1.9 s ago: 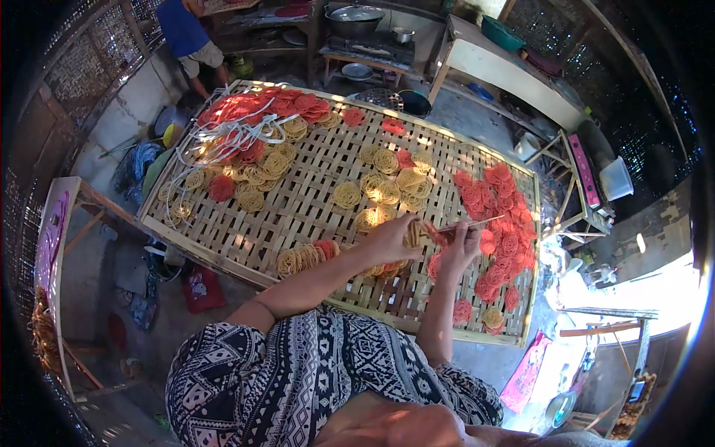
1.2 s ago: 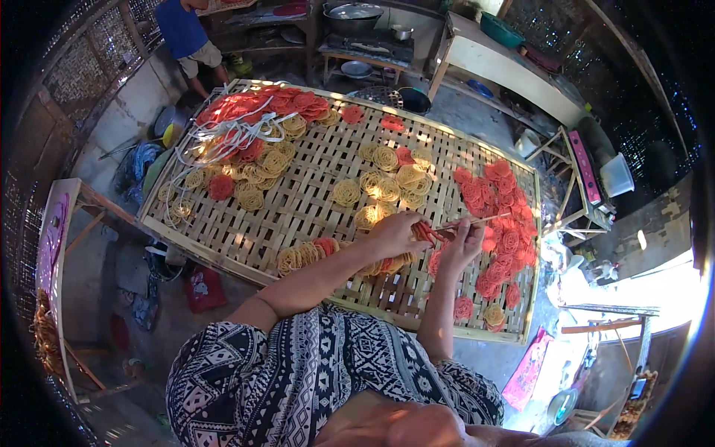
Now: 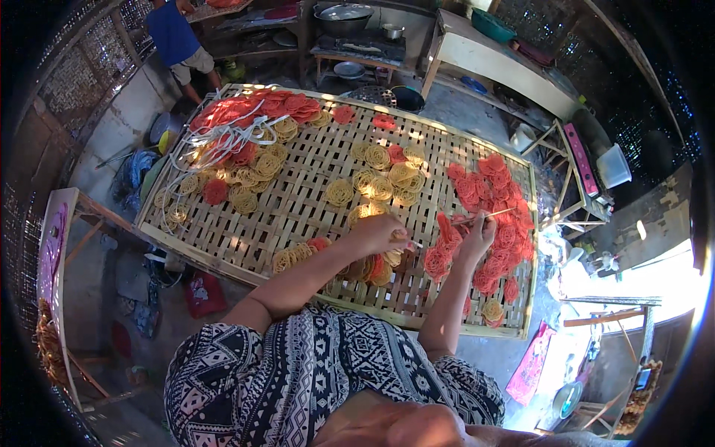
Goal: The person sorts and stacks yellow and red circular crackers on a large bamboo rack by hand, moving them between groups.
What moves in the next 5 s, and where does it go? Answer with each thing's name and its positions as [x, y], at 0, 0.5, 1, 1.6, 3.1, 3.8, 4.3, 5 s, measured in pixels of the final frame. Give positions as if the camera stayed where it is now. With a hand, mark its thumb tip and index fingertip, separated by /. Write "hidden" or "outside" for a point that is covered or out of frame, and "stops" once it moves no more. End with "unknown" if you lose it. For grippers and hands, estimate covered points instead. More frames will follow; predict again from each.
thin bamboo threading stick: [485, 215] [484, 220] [459, 214] [458, 213] [455, 213] [457, 209] [468, 204] [279, 93]
string of yellow and red crackers: [335, 259] [348, 258] [349, 259] [347, 259] [348, 257] [347, 258] [348, 259] [309, 249]
small bunch of red crackers: [445, 227] [449, 220] [425, 211] [419, 210] [418, 211] [413, 219] [419, 224] [291, 173]
left hand: [406, 248]/[403, 234] [418, 237]/[419, 234] [413, 220]/[413, 224] [407, 217]/[411, 220] [408, 215]/[411, 218] [405, 215]/[405, 216] [401, 217]/[400, 216] [295, 188]/[299, 170]
right hand: [482, 214]/[479, 212] [482, 216]/[478, 216] [463, 211]/[460, 212] [459, 210]/[457, 210] [458, 210]/[454, 210] [453, 209]/[449, 208] [459, 204]/[456, 205] [401, 228]/[407, 211]

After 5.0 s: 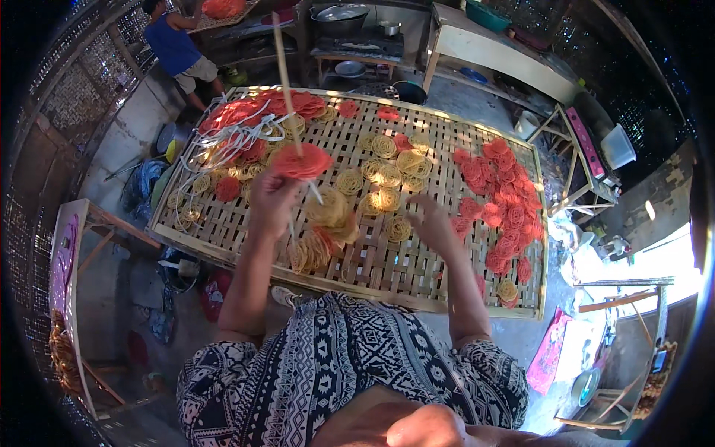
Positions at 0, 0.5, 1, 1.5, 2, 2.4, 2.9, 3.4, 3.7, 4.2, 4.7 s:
thin bamboo threading stick: [285, 87] [388, 196] [389, 174] [386, 163] [423, 164] [410, 165] [207, 97] [325, 183] [336, 204] [347, 209] [348, 209]
string of yellow and red crackers: [322, 232] [300, 220] [338, 233] [341, 229] [351, 232] [351, 225] [255, 209] [271, 234] stops
small bunch of red crackers: [301, 161] [362, 201] [363, 199] [369, 195] [379, 219] [376, 212] [235, 192] [295, 235] [309, 239] stops
small bunch of yellow crackers: hidden hidden hidden hidden hidden hidden hidden [377, 195] [408, 197] [403, 184] [399, 171]
left hand: [305, 175]/[308, 158] [360, 213]/[355, 209] [360, 207]/[360, 202] [368, 199]/[373, 179] [384, 210]/[385, 194] [380, 194]/[381, 185] [218, 172]/[223, 172] [302, 206]/[303, 208] [318, 218]/[316, 219] [316, 226]/[314, 226] [317, 223]/[314, 224]
right hand: [410, 212]/[414, 195] [406, 205]/[407, 191] [371, 190]/[374, 189] [375, 186]/[381, 187] [402, 179]/[405, 183] [391, 175]/[396, 176] [374, 166]/[391, 156] [370, 200]/[382, 181] [421, 186]/[411, 181] [430, 174]/[410, 164] [423, 164]/[402, 157]

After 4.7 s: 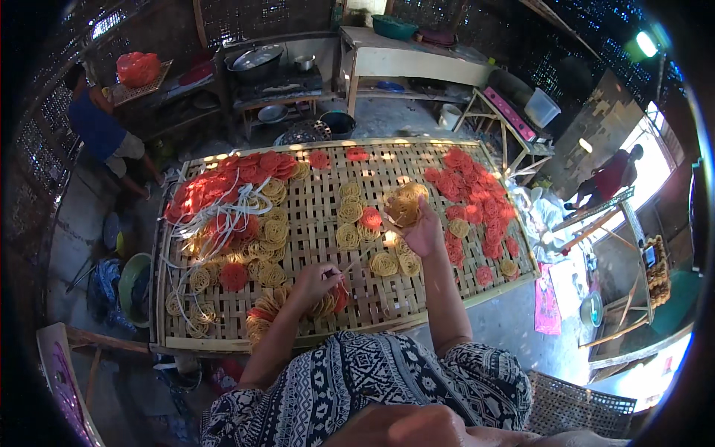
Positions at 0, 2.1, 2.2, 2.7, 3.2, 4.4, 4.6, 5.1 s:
thin bamboo threading stick: [364, 255] hidden hidden hidden [340, 238] [352, 235] [351, 234] [335, 221]
small bunch of yellow crackers: [403, 207] [356, 195] [350, 191] [345, 221] [337, 257] [340, 262] [339, 262] [334, 259]
yellow spiral cracker: hidden hidden hidden hidden hidden [370, 189] [369, 189] [339, 240]
left hand: [341, 279]/[336, 280] [334, 269]/[333, 267] [332, 269]/[329, 267] [332, 269]/[330, 266] [329, 265]/[328, 263] [335, 269]/[333, 264] [336, 270]/[333, 266] [330, 265]/[327, 264]
right hand: [424, 195]/[401, 194] [365, 193]/[361, 167] [356, 199]/[360, 167] [347, 220]/[353, 195] [346, 218]/[344, 209] [377, 201]/[378, 201] [375, 199]/[378, 203] [354, 237]/[348, 231]

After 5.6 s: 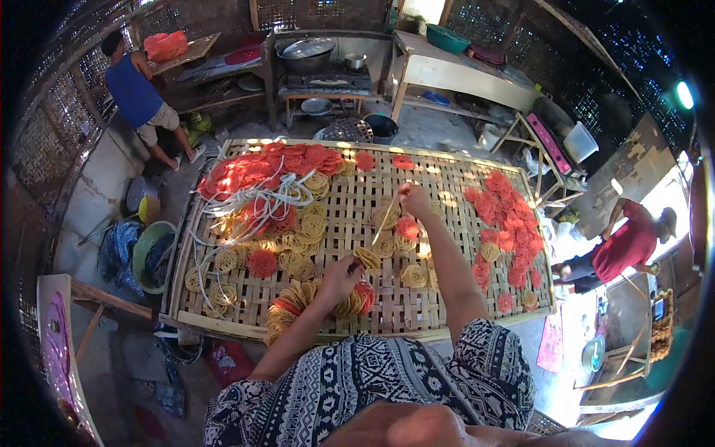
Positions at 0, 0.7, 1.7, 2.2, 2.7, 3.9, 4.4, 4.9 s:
thin bamboo threading stick: [383, 223] [381, 235] [388, 236] [388, 246] [387, 250] [387, 254] [396, 250] [391, 254]
red spiral cracker: [407, 228] [407, 228] [428, 219] [436, 217] stops
yellow spiral cracker: hidden [404, 195] [375, 257] hidden hidden hidden hidden hidden
yellow spiral cracker: hidden hidden hidden [412, 219] [421, 205] hidden hidden hidden
yellow spiral cracker: hidden hidden hidden hidden hidden [424, 214] [419, 238] hidden
right hand: [398, 200]/[396, 191] [413, 196]/[413, 192] [426, 228]/[429, 219] [415, 229]/[421, 228] [424, 217]/[430, 219] [431, 222]/[433, 218] [418, 257]/[424, 241] [438, 221]/[439, 225]

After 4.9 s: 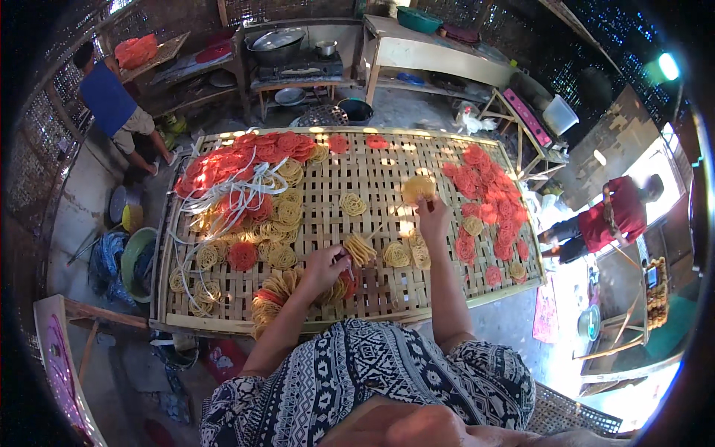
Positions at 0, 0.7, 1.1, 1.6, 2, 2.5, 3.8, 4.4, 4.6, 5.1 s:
thin bamboo threading stick: [372, 235] [375, 234] [377, 233] [386, 229] [383, 237] [392, 228] [381, 213] [377, 209] [377, 213] [382, 220]
yellow spiral cracker: [419, 190] [408, 197] [404, 203] [368, 246] hidden hidden hidden hidden hidden hidden
yellow spiral cracker: [397, 255] [397, 255] [397, 255] [413, 229] [419, 205] [417, 203] [366, 229] hidden hidden hidden
right hand: [418, 198]/[420, 202] [407, 205]/[409, 211] [405, 215]/[402, 213] [413, 225]/[414, 217] [422, 211]/[423, 197] [432, 203]/[426, 192] [394, 250]/[383, 236] [376, 267]/[363, 251] [381, 262]/[371, 244] [391, 236]/[390, 228]

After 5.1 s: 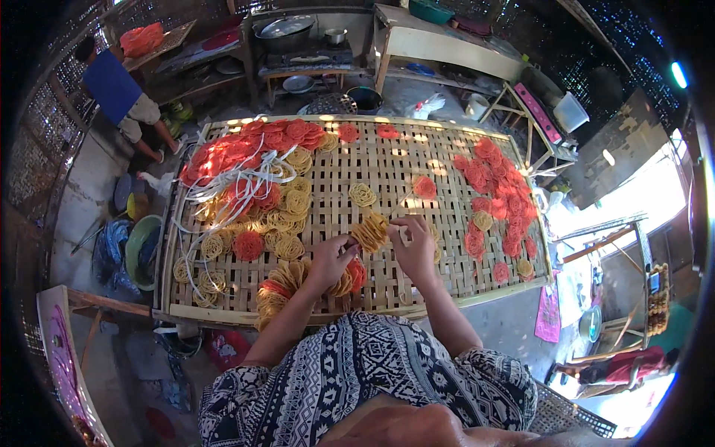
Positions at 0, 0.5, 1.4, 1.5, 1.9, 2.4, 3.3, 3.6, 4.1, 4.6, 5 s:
thin bamboo threading stick: [391, 212] [388, 207] [383, 219] [383, 220] [380, 216] [388, 206] [376, 211] [381, 213] [382, 209] [390, 211] [400, 207]
small bunch of red crackers: [356, 275] [354, 277] [352, 278] [352, 276] [351, 276] [350, 276] [341, 281] [347, 278] [354, 276] stops
red spiral cracker: [425, 188] [425, 188] [416, 185] [415, 184] [413, 183] [373, 221] [362, 227] [370, 223] [375, 223] [376, 221] [388, 215]
red spiral cracker: hidden hidden hidden hidden hidden hidden hidden [437, 186] [409, 183] [378, 219] [393, 212]
small bunch of yellow crackers: [366, 237] [363, 238] [362, 240] [361, 240] [358, 241] [356, 241] [345, 245] [352, 241] [359, 240] [360, 239] [366, 236]
left hand: [357, 248]/[354, 246] [357, 248]/[353, 246] [352, 250]/[349, 248] [352, 249]/[349, 248] [350, 248]/[347, 247] [343, 250]/[342, 251] [336, 251]/[334, 252] [341, 250]/[339, 246] [348, 249]/[347, 247] [351, 247]/[349, 246] [334, 234]/[328, 224]
right hand: [400, 229]/[399, 221] [426, 207]/[429, 208] [424, 186]/[422, 185] [423, 187]/[422, 186] [419, 187]/[419, 186] [476, 177]/[474, 173] [487, 208]/[490, 201] [449, 189]/[449, 188] [422, 186]/[422, 187] [411, 201]/[410, 200] [400, 208]/[399, 207]

